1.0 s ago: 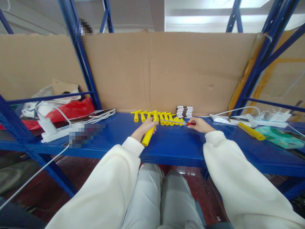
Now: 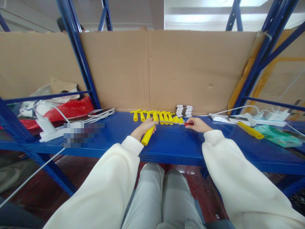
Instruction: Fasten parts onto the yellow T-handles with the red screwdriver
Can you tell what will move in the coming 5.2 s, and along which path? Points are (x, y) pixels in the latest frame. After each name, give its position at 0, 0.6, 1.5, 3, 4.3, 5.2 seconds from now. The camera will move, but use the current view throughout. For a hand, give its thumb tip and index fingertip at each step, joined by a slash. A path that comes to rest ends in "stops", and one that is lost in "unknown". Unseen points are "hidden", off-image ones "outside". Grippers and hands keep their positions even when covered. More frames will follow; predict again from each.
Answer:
left hand: (157, 124)/(158, 123) (157, 124)/(158, 123) (158, 122)/(158, 122) (160, 118)/(160, 115) (159, 117)/(161, 116) (160, 117)/(161, 118)

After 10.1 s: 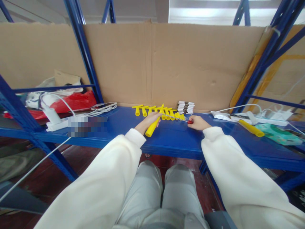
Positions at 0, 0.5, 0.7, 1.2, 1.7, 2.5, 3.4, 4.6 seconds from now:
left hand: (161, 114)/(161, 116) (161, 114)/(161, 116) (161, 114)/(161, 116) (161, 115)/(161, 116) (162, 115)/(161, 116) (160, 115)/(161, 117) (159, 113)/(160, 114) (156, 110)/(157, 111)
right hand: (189, 124)/(189, 124) (189, 125)/(189, 124) (189, 124)/(188, 124) (189, 124)/(188, 124) (189, 125)/(189, 124) (189, 126)/(189, 125) (180, 122)/(178, 121) (160, 123)/(160, 123)

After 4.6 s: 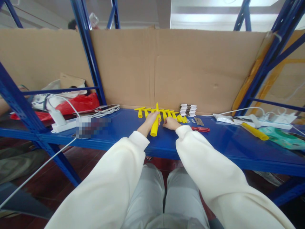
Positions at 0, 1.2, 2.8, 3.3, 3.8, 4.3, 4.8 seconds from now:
yellow plastic T-handle: (156, 123) (155, 124) (186, 121) (168, 117) (155, 126) stops
left hand: (159, 112)/(160, 114) (159, 113)/(161, 114) (189, 114)/(191, 114) (172, 108)/(174, 108) (160, 113)/(159, 108) (159, 113)/(157, 107) (158, 114)/(156, 108)
right hand: (163, 125)/(163, 125) (164, 121)/(163, 122) (200, 122)/(202, 124) (196, 122)/(196, 123) (194, 121)/(192, 121) (195, 121)/(197, 123) (190, 126)/(193, 128)

